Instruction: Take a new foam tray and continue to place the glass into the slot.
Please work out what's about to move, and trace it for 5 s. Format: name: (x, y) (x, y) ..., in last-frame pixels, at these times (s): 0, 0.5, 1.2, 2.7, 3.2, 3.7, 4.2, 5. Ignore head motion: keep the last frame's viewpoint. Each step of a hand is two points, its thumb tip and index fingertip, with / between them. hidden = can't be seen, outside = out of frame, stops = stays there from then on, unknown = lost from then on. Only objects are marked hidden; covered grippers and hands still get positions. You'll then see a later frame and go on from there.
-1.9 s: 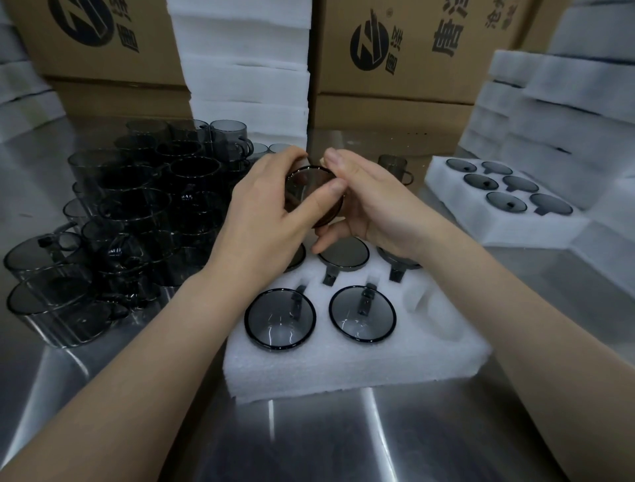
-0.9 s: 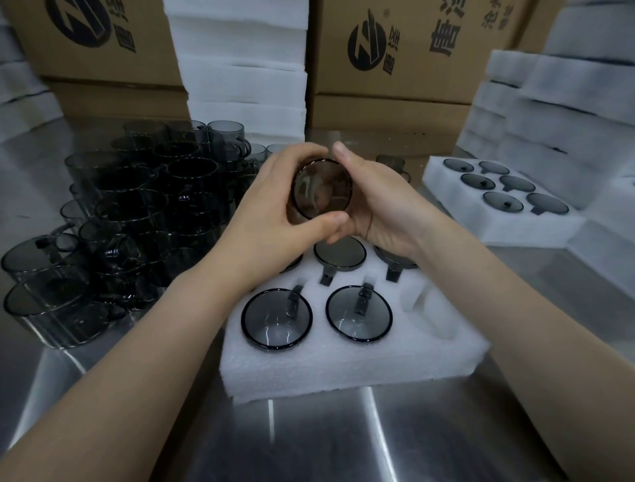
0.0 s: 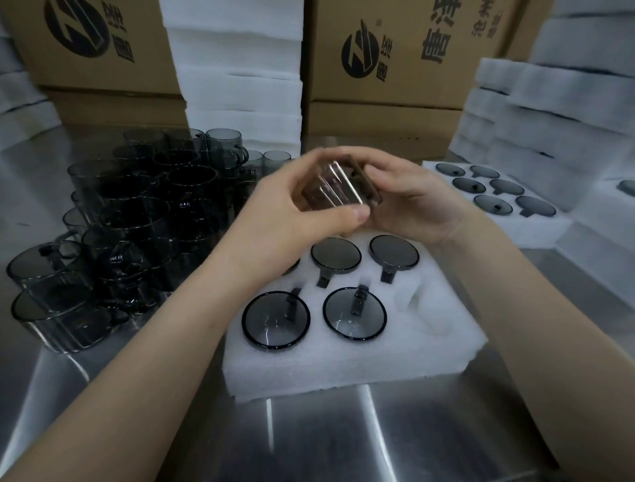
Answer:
smoked glass mug: (340, 189) (430, 252) (447, 292) (425, 307) (425, 307) (425, 307) (425, 307) (450, 301)
white foam tray with mugs: (347, 316) (347, 316) (347, 316) (347, 316) (347, 316) (347, 316) (347, 316) (373, 273)
smoked glass mug: (384, 174) (384, 174) (384, 174) (384, 174) (381, 176) (355, 184) (314, 186) (314, 186)
left hand: (370, 219)/(352, 157) (463, 301)/(462, 218) (491, 325)/(449, 276) (434, 239)/(405, 195) (268, 226)/(284, 237) (269, 226)/(280, 242) (274, 210)/(285, 209) (307, 264)/(271, 236)
right hand: (359, 174)/(323, 157) (454, 152)/(388, 160) (420, 173)/(397, 180) (405, 205)/(395, 201) (394, 185)/(394, 162) (364, 181)/(361, 181) (348, 186)/(341, 174) (378, 229)/(367, 233)

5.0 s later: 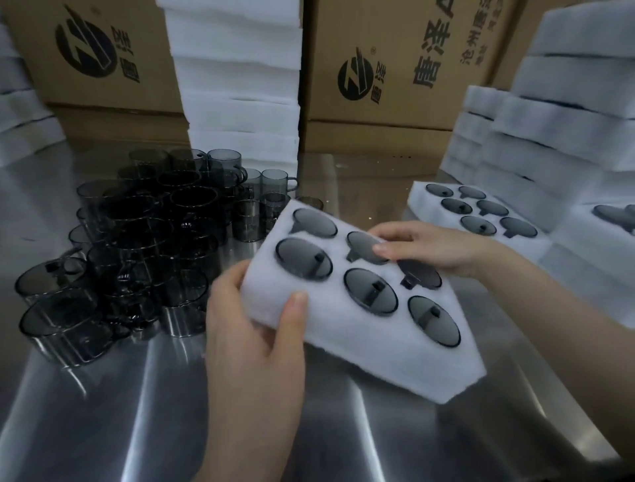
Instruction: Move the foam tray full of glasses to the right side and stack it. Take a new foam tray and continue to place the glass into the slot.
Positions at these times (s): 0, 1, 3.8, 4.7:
smoked glass mug: (434, 321) (528, 182) (534, 193) (534, 193)
white foam tray with mugs: (362, 293) (483, 180) (492, 196) (492, 196)
smoked glass mug: (311, 203) (311, 203) (311, 203) (316, 218)
left hand: (300, 286)/(267, 260) (487, 233)/(452, 200) unknown
right hand: (369, 250)/(358, 253) (513, 159)/(527, 162) unknown

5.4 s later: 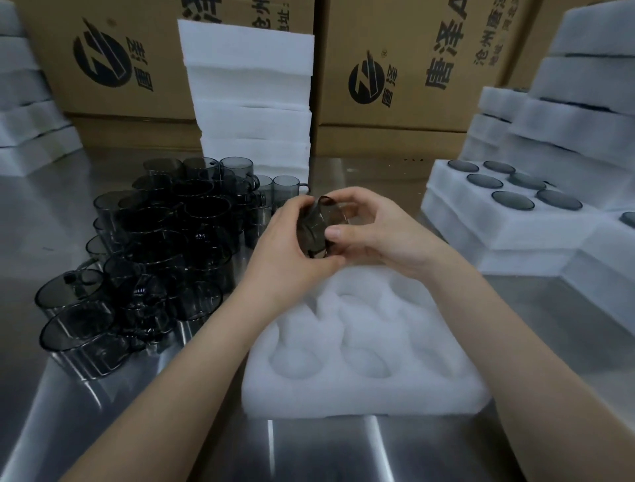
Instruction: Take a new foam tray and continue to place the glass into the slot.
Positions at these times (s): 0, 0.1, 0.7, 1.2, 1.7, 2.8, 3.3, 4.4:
smoked glass mug: (320, 228) (317, 231) (317, 231) (312, 217) (319, 234) (313, 210) (314, 210) (341, 217)
left hand: (348, 260)/(323, 203) (350, 263)/(327, 207) (342, 260)/(337, 214) (321, 243)/(318, 206) (338, 261)/(322, 201) (336, 236)/(310, 193) (335, 235)/(318, 187) (334, 252)/(329, 221)
right hand: (326, 234)/(321, 206) (325, 236)/(322, 212) (313, 201)/(327, 219) (334, 218)/(315, 201) (308, 228)/(336, 218) (306, 227)/(308, 194) (326, 200)/(308, 188) (339, 185)/(308, 192)

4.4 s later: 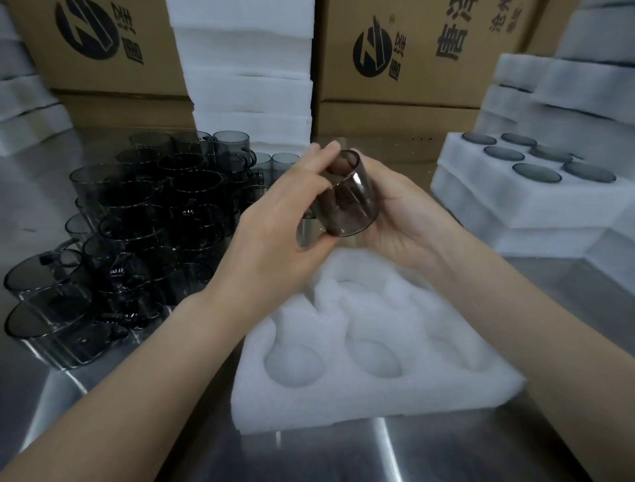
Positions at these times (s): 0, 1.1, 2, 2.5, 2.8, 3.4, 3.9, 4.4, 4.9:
smoked glass mug: (344, 195) (331, 205) (305, 188) (312, 195) (336, 213) (312, 199) (316, 196) (320, 201) (331, 204)
left hand: (337, 228)/(332, 193) (333, 237)/(338, 154) (338, 213)/(295, 166) (347, 213)/(299, 182) (354, 262)/(356, 157) (343, 227)/(300, 181) (353, 228)/(307, 178) (357, 232)/(311, 184) (330, 241)/(340, 159)
right hand: (342, 152)/(308, 161) (337, 171)/(333, 176) (350, 161)/(343, 187) (349, 152)/(340, 187) (373, 131)/(361, 195) (309, 214)/(330, 183) (340, 167)/(340, 181) (326, 181)/(343, 186) (354, 143)/(325, 177)

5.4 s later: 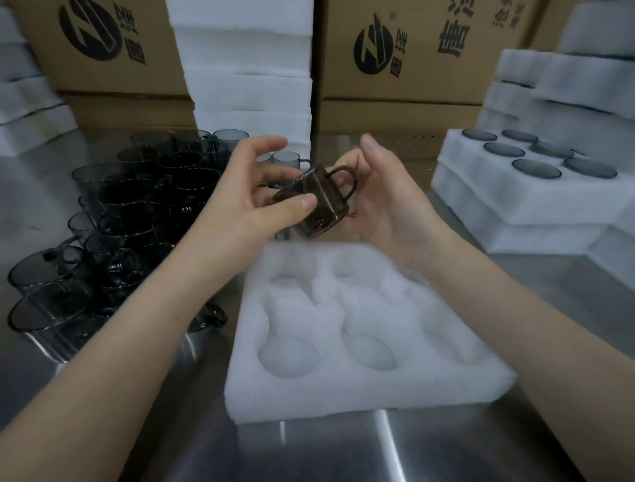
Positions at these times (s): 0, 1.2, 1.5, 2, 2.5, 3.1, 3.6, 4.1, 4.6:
smoked glass mug: (313, 202) (285, 260) (286, 264) (288, 269) (295, 264) (289, 268) stops
smoked glass mug: (281, 189) (281, 189) (281, 189) (281, 189) (281, 189) (298, 200) (304, 175) (320, 203) (301, 182)
left hand: (311, 201)/(296, 145) (277, 281)/(314, 201) (298, 267)/(313, 202) (301, 285)/(326, 228) (348, 258)/(340, 243) (343, 257)/(336, 238) (339, 202)/(313, 158) (351, 222)/(333, 179) (308, 192)/(304, 168)
right hand: (342, 147)/(337, 180) (308, 262)/(296, 234) (298, 276)/(295, 253) (298, 289)/(281, 263) (325, 190)/(315, 177) (315, 195)/(313, 198) (327, 185)/(330, 141) (329, 171)/(347, 184) (341, 190)/(314, 163)

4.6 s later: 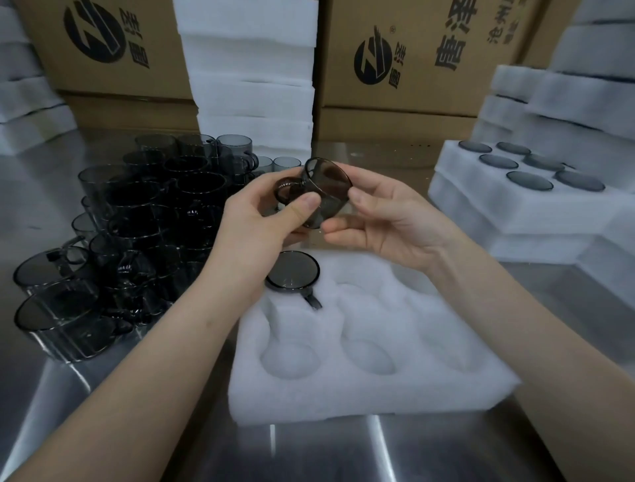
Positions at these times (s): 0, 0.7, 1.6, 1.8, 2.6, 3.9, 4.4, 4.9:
smoked glass mug: (317, 192) (340, 200) (338, 199) (339, 196) (328, 212) (339, 224) (330, 210) (317, 204)
left hand: (313, 199)/(309, 175) (335, 216)/(324, 184) (343, 221)/(334, 174) (351, 222)/(338, 178) (360, 239)/(314, 147) (334, 252)/(347, 159) (327, 232)/(339, 176) (346, 203)/(319, 178)
right hand: (345, 198)/(319, 171) (356, 168)/(334, 182) (314, 208)/(320, 166) (328, 188)/(325, 166) (336, 177)/(315, 197) (340, 178)/(344, 189) (349, 181)/(368, 208) (348, 177)/(336, 180)

